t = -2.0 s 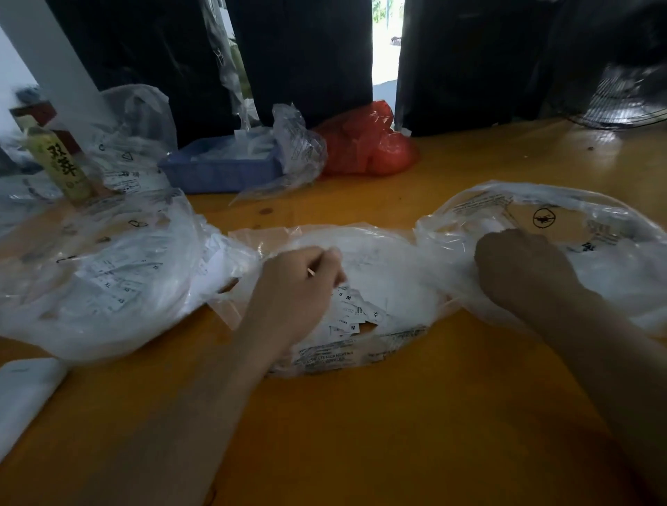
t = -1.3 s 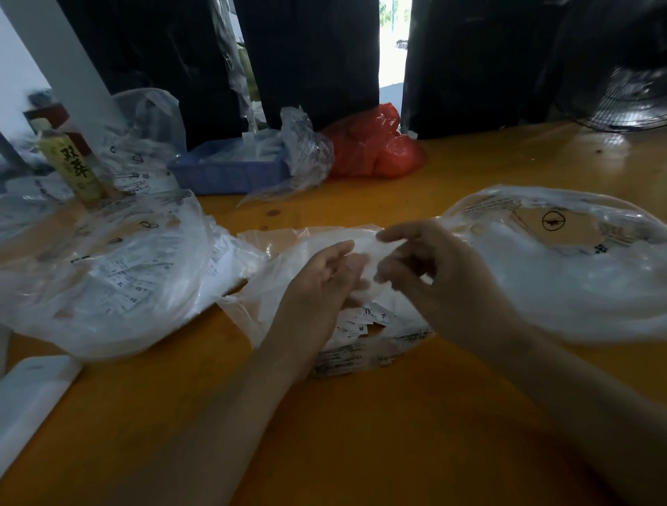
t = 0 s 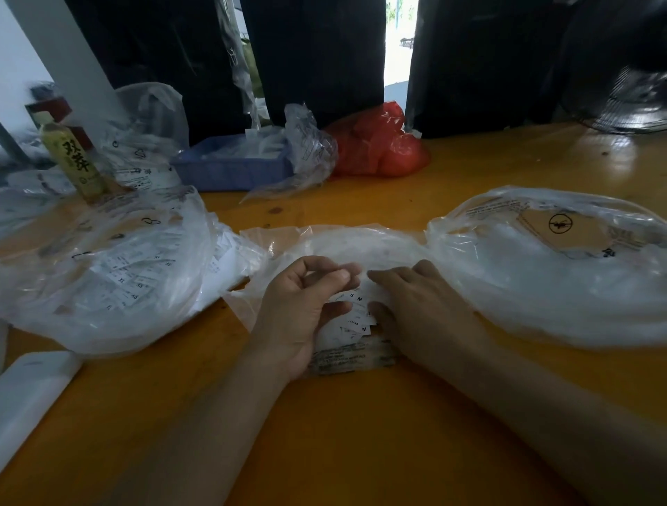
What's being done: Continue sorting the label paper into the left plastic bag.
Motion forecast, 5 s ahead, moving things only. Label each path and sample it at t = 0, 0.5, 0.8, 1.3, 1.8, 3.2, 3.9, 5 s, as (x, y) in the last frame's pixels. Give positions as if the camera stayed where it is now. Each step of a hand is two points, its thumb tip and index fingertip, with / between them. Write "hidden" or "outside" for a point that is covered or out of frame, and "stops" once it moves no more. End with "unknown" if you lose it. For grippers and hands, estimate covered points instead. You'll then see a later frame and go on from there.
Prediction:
white printed size label: hidden (380, 278) (411, 250) (398, 256) (397, 281) (390, 293) (360, 286) (111, 230)
small clear plastic sleeve: (353, 282) (355, 278) (355, 278) (362, 278) (367, 282) (367, 292) (363, 284) (111, 230)
left hand: (344, 273)/(338, 267) (344, 265)/(351, 265) (343, 271)/(349, 261) (349, 268)/(357, 266) (356, 269)/(364, 264) (364, 278)/(367, 274) (358, 269)/(361, 262) (92, 238)/(98, 210)
right hand: (369, 297)/(367, 265) (376, 282)/(391, 289) (405, 253)/(414, 263) (402, 250)/(405, 250) (386, 271)/(386, 268) (378, 282)/(378, 268) (382, 271)/(382, 261) (491, 236)/(499, 258)

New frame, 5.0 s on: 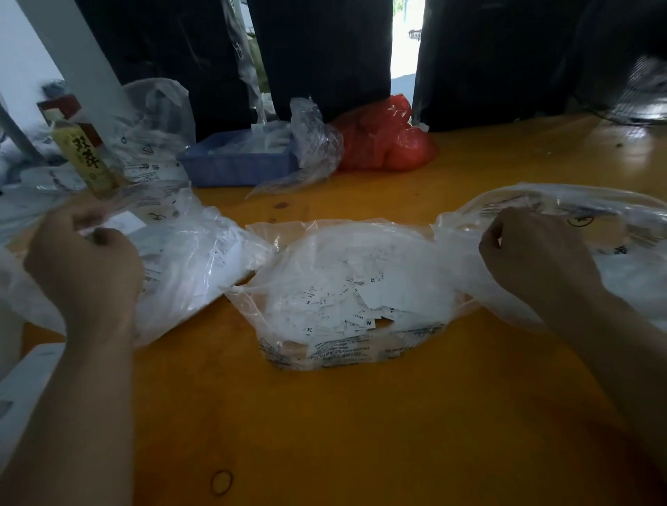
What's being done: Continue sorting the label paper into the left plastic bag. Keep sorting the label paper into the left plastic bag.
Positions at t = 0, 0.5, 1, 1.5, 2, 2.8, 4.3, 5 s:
white printed size label: (120, 224) (134, 232) (151, 240) stops
small clear plastic sleeve: hidden hidden (390, 250) (369, 270) (368, 274) (341, 262) (362, 270) (371, 280)
left hand: (102, 232)/(107, 204) (156, 250)/(168, 215) (346, 248)/(356, 249) (361, 265)/(350, 243) (359, 268)/(344, 244) (336, 248)/(336, 247) (358, 270)/(359, 256) (367, 272)/(367, 262)
right hand: (498, 230)/(506, 252) (516, 247)/(511, 260) (410, 248)/(408, 241) (380, 264)/(387, 226) (379, 270)/(385, 277) (372, 290)/(373, 288) (414, 236)/(410, 237) (407, 241)/(411, 223)

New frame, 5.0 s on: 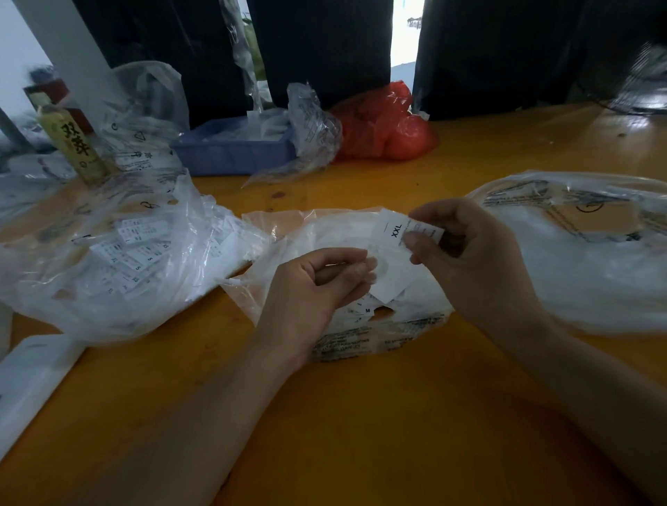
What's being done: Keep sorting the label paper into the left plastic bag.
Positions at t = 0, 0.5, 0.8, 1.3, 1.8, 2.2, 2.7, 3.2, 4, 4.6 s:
white XXL size label: (411, 233) (401, 252) (402, 245) (398, 253) (386, 279) (364, 280) hidden hidden (143, 259) (143, 259)
small clear plastic sleeve: hidden hidden hidden hidden hidden hidden hidden hidden (391, 234) (368, 270)
left hand: (368, 261)/(367, 252) (370, 268)/(367, 258) (374, 267)/(367, 256) (371, 269)/(364, 256) (367, 272)/(364, 260) (365, 259)/(359, 252) (332, 244)/(334, 214) (130, 256)/(153, 244) (342, 228)/(336, 208) (367, 260)/(367, 254)
right hand: (409, 230)/(414, 211) (409, 243)/(401, 235) (415, 236)/(410, 229) (409, 244)/(402, 237) (390, 260)/(373, 239) (378, 263)/(377, 263) (405, 239)/(404, 230) (518, 242)/(508, 256) (408, 237)/(411, 216) (375, 270)/(385, 214)

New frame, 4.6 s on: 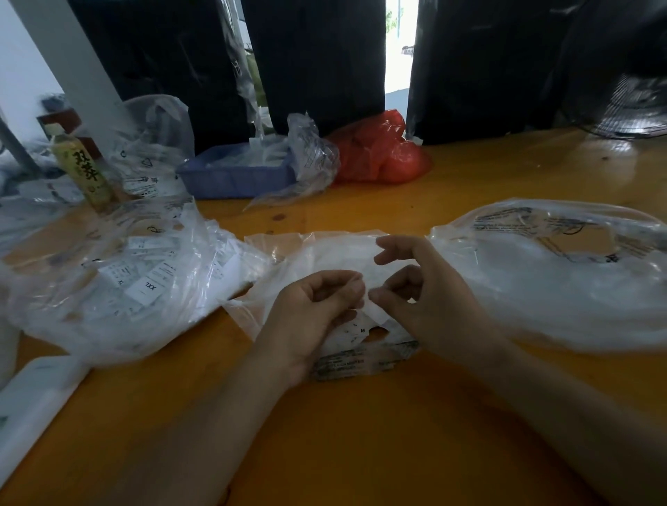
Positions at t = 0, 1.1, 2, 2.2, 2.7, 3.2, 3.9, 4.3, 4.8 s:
white L size label: hidden hidden (394, 259) (393, 266) (398, 287) (391, 291) (384, 290) (361, 292) (340, 285)
small clear plastic sleeve: (364, 291) (348, 284) (354, 284) (355, 283) (359, 286) (359, 290) (365, 292) (365, 292) (351, 285)
left hand: (362, 283)/(362, 276) (342, 277)/(342, 268) (347, 277)/(356, 275) (347, 274)/(357, 273) (356, 279)/(361, 272) (356, 281)/(358, 274) (364, 290)/(360, 275) (363, 289)/(358, 271) (353, 279)/(350, 269)
right hand: (370, 292)/(379, 239) (399, 270)/(400, 292) (402, 256)/(400, 269) (394, 265)/(392, 269) (387, 279)/(380, 270) (382, 283)/(372, 267) (376, 284)/(373, 261) (381, 278)/(381, 263) (377, 279)/(375, 272)

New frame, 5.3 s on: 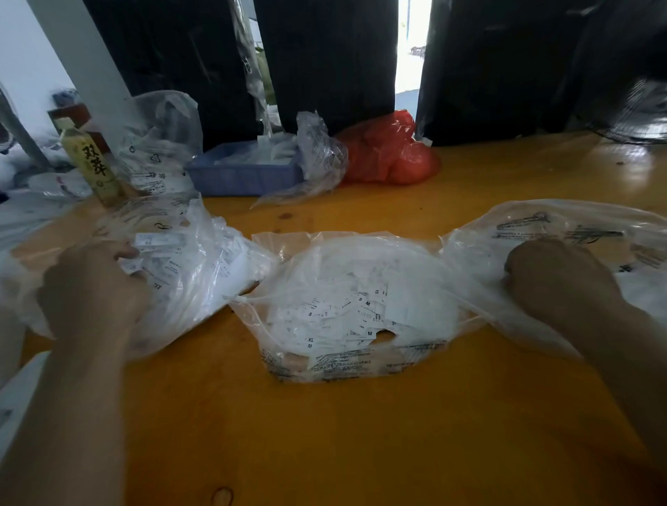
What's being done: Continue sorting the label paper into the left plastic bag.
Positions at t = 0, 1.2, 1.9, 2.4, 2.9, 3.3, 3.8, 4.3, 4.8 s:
white L size label: (132, 266) (128, 297) stops
white XL size label: hidden hidden hidden hidden hidden (413, 250) (415, 255) (403, 272) (395, 297)
small clear plastic sleeve: hidden (377, 282) (369, 287) (345, 285) (361, 287) (360, 285) (369, 287) (375, 292) (378, 299)
left hand: (138, 276)/(131, 257) (376, 286)/(361, 278) (358, 286)/(350, 260) (347, 268)/(339, 271) (359, 282)/(360, 277) (349, 272)/(364, 279) (363, 277)/(362, 274) (377, 286)/(377, 281) (376, 295)/(379, 286)
right hand: (525, 271)/(517, 279) (389, 283)/(391, 265) (385, 284)/(389, 270) (387, 298)/(392, 279) (384, 304)/(388, 302) (427, 251)/(422, 256) (416, 258)/(416, 265) (410, 263)/(395, 254) (403, 284)/(377, 271)

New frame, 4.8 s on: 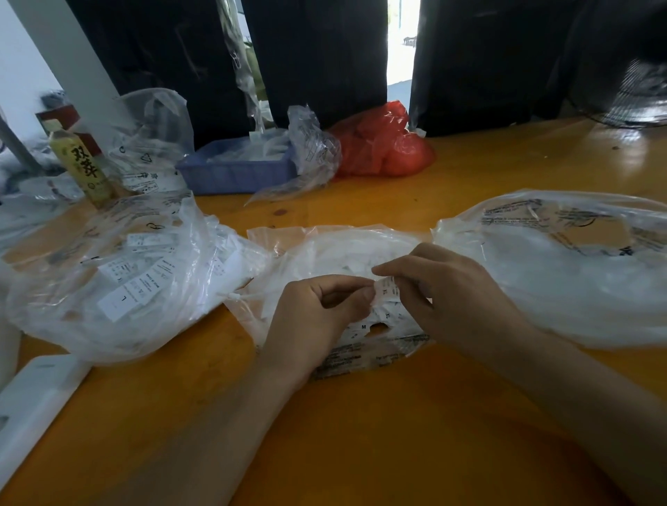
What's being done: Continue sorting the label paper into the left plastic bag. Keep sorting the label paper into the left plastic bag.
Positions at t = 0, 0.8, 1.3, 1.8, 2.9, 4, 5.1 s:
white XL size label: (389, 289) (355, 296) (140, 233) hidden (143, 287) stops
small clear plastic sleeve: (373, 292) (358, 292) (140, 233) hidden hidden hidden hidden
left hand: (371, 288)/(374, 279) (358, 272)/(355, 267) (154, 225)/(145, 216) (168, 222)/(162, 222) (349, 265)/(360, 267) (340, 264)/(348, 263) (347, 271)/(349, 264)
right hand: (398, 277)/(371, 264) (378, 277)/(370, 264) (516, 244)/(505, 258) (511, 220)/(512, 236) (353, 299)/(368, 252) (375, 292)/(371, 292) (384, 291)/(371, 275)

